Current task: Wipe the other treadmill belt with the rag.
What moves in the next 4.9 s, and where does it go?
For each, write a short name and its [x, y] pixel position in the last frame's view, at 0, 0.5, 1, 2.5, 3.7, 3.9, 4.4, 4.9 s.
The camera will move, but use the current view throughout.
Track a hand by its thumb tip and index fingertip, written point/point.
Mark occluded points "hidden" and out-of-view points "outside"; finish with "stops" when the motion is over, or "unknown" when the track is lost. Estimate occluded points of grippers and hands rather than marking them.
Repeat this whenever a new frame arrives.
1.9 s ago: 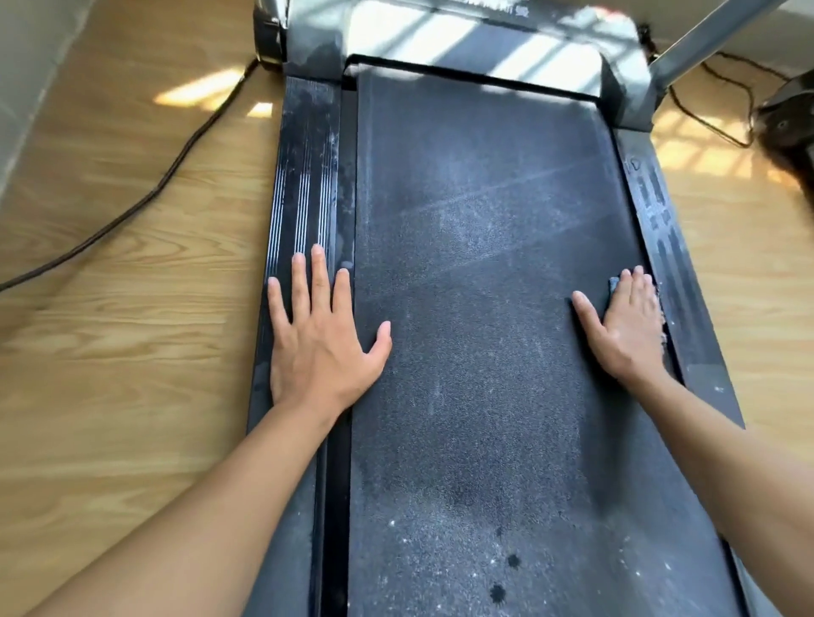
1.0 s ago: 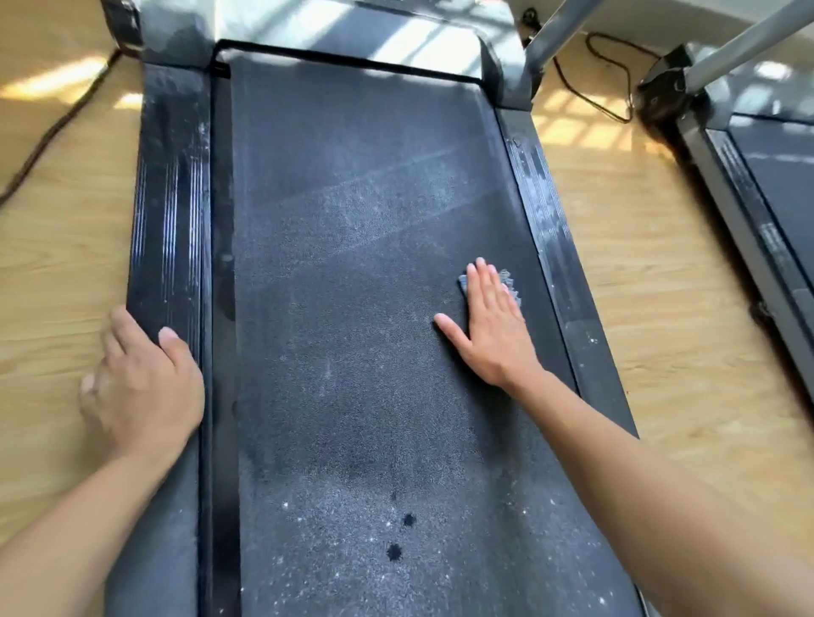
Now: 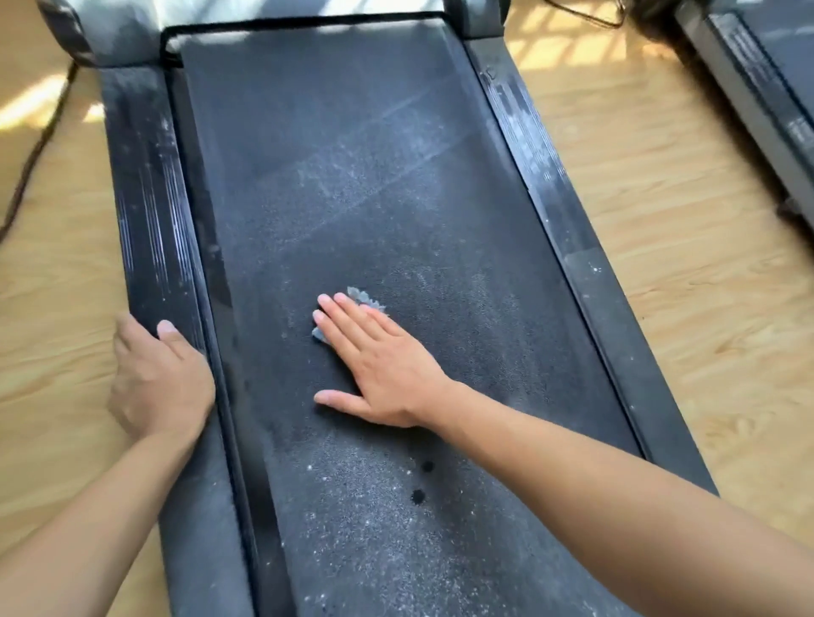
blue and grey striped rag: [351, 321] [426, 323] [447, 307] [504, 306] [428, 322] [561, 325] [323, 383] [449, 365]
right hand: [322, 389]/[330, 309] [413, 342]/[425, 308] [462, 294]/[464, 299] [495, 295]/[503, 296] [444, 341]/[429, 303] [561, 339]/[563, 307] [266, 454]/[292, 365] [429, 411]/[446, 346]

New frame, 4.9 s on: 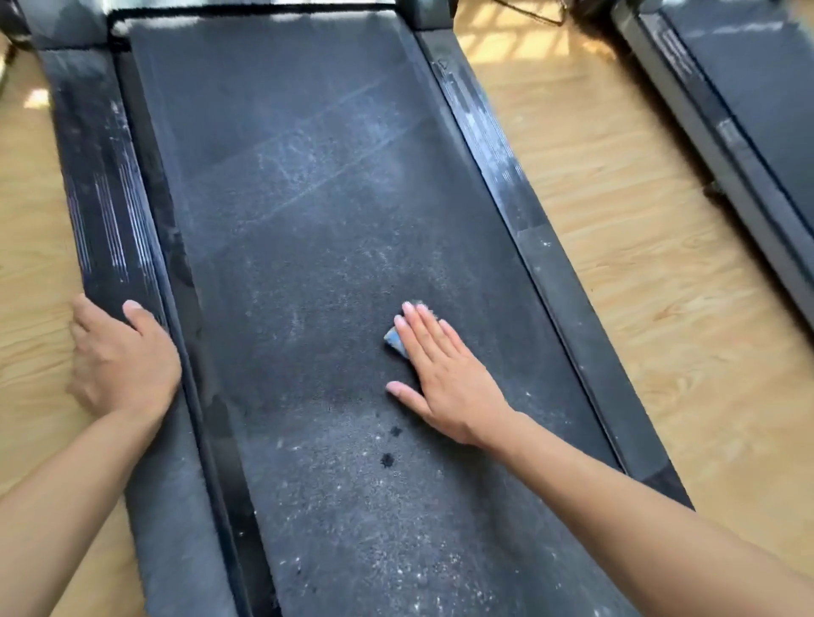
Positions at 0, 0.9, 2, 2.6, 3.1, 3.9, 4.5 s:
blue and grey striped rag: [411, 335] [253, 436] [231, 469] [262, 464] [314, 418] [273, 424] [248, 459]
left hand: [124, 306]/[78, 307] [134, 306]/[72, 300] [235, 443]/[243, 468] [204, 485]/[164, 489] [294, 503]/[277, 469] [195, 339]/[189, 349] [258, 350]/[249, 351]
right hand: [394, 379]/[408, 317] [222, 519]/[211, 436] [217, 540]/[271, 508] [353, 414]/[356, 420] [338, 415]/[325, 367] [372, 433]/[336, 410] [209, 517]/[265, 477]

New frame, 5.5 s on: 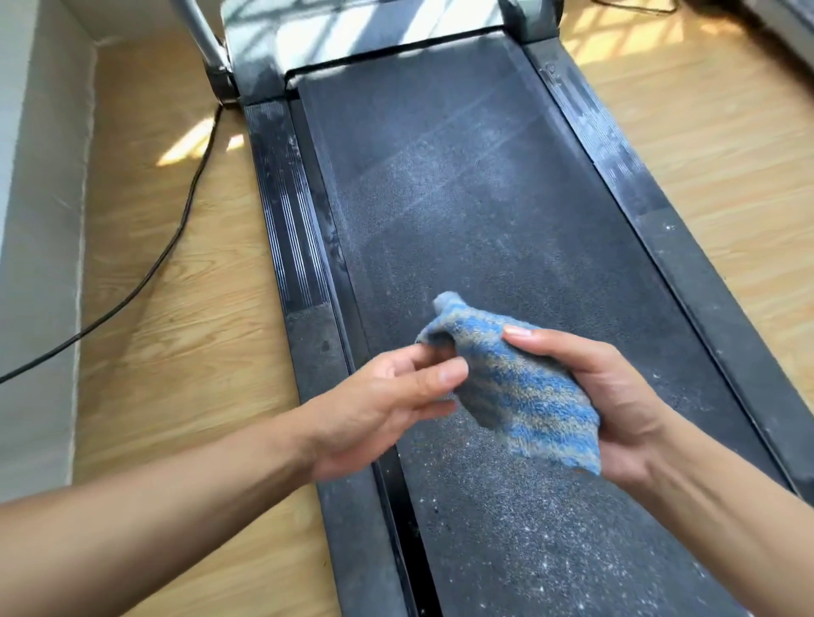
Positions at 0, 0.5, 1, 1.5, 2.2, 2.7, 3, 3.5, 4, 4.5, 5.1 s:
blue and grey striped rag: [519, 385] [496, 372] [470, 346] [467, 323] [459, 355] [418, 357] [425, 347] [403, 379] [400, 346] [393, 347] [412, 439]
left hand: [478, 381]/[486, 351] [432, 357]/[430, 328] [428, 346]/[415, 317] [407, 305]/[402, 311] [406, 326]/[409, 332] [422, 321]/[421, 325] [428, 340]/[412, 323] [372, 369]/[366, 346] [345, 348]/[338, 312] [347, 358]/[361, 311] [350, 352]/[361, 311]
right hand: [507, 343]/[457, 343] [500, 346]/[496, 352] [526, 338]/[510, 334] [537, 319]/[524, 309] [505, 324]/[517, 310] [459, 345]/[443, 342] [441, 358]/[443, 351] [409, 386]/[410, 368] [413, 395]/[396, 383] [392, 377]/[386, 327] [409, 482]/[406, 425]

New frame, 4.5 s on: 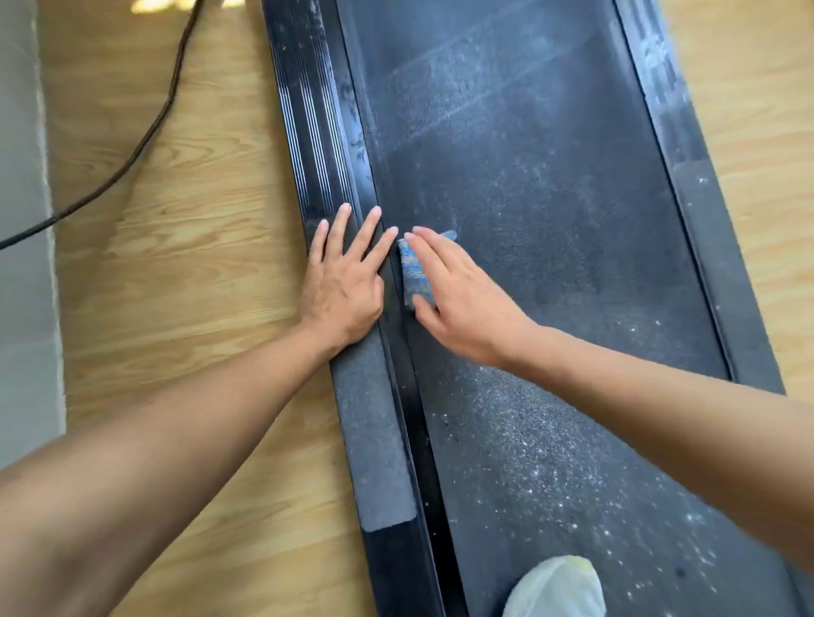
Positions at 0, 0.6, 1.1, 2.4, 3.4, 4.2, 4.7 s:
blue and grey striped rag: [426, 268] [432, 360] [428, 267] [436, 292] [512, 469] [538, 481] [549, 417]
left hand: [371, 275]/[388, 228] [374, 270]/[387, 228] [374, 268]/[388, 228] [388, 272]/[383, 232] [387, 274]/[383, 244] [395, 282]/[385, 244] [429, 336]/[403, 285]
right hand: [423, 299]/[419, 247] [426, 399]/[427, 347] [406, 289]/[424, 246] [408, 316]/[433, 270] [483, 496]/[504, 439] [492, 509]/[529, 442] [511, 443]/[537, 385]

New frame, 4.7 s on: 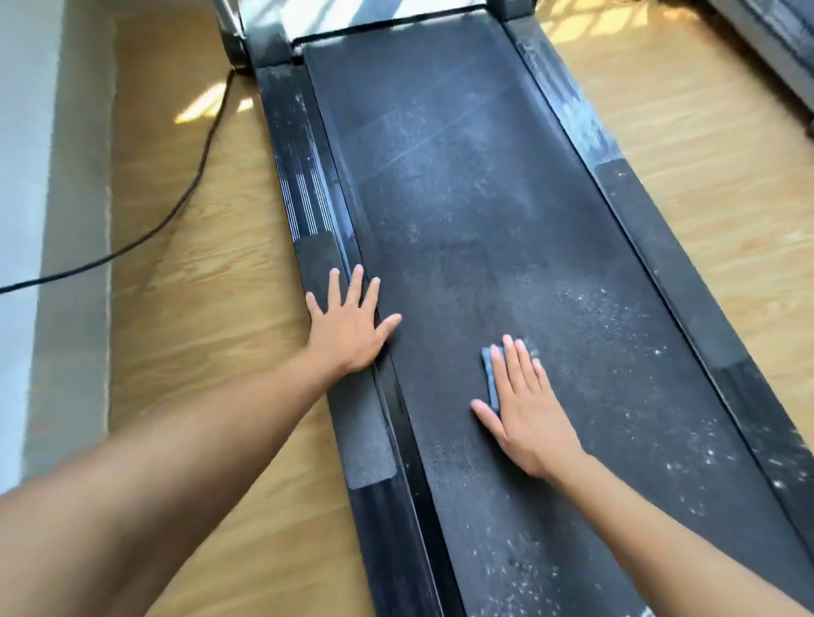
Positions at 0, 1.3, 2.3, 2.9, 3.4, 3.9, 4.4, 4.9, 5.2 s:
blue and grey striped rag: [509, 373] [521, 271] [632, 409] [616, 354] [640, 336] [599, 233] [664, 368] [609, 262] [629, 315]
left hand: [395, 311]/[374, 278] [409, 347]/[385, 310] [409, 344]/[384, 305] [414, 346]/[387, 311] [429, 367]/[395, 334] stops
right hand: [477, 398]/[497, 349] [482, 298]/[512, 250] [603, 450]/[618, 384] [564, 371]/[593, 319] [602, 371]/[620, 310] [560, 245]/[579, 207] [616, 394]/[635, 337] [572, 280]/[587, 238] [632, 314]/[610, 283]

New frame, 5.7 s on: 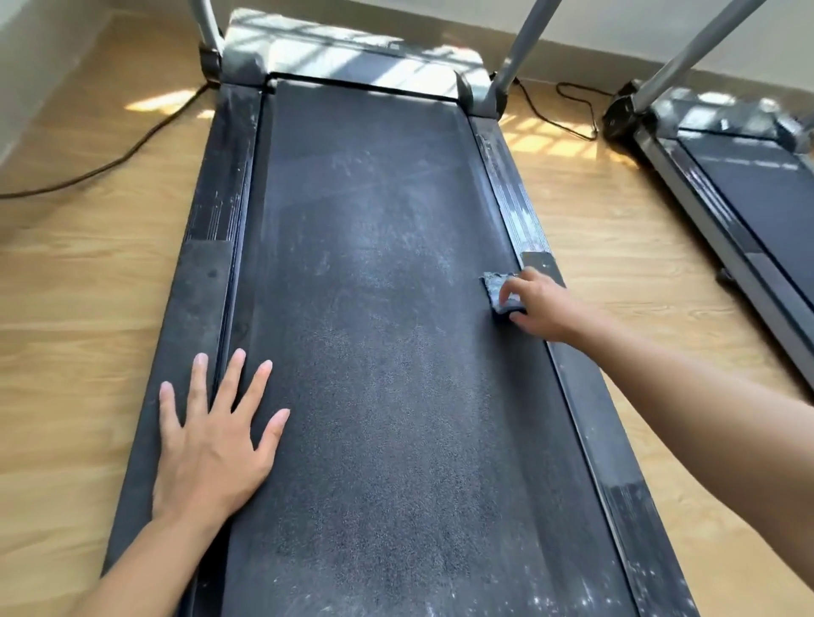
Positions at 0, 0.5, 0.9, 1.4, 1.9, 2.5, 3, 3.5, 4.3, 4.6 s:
blue and grey striped rag: [506, 294] [504, 298] [282, 296] [492, 325] [329, 347] [531, 377] [277, 416] [547, 431] [491, 448] [568, 491]
left hand: [278, 415]/[258, 367] [278, 410]/[259, 361] [256, 408]/[210, 354] [202, 472]/[186, 414] [187, 475]/[185, 414] [190, 485]/[193, 423] [177, 478]/[188, 413] [177, 481]/[190, 418] [228, 505]/[189, 414] [216, 524]/[182, 419]
right hand: [515, 315]/[504, 300] [453, 297]/[498, 274] [226, 317]/[262, 267] [449, 340]/[480, 300] [283, 375]/[312, 318] [489, 385]/[525, 348] [220, 466]/[245, 393] [508, 446]/[541, 401] [438, 492]/[470, 418] [494, 492]/[552, 451]

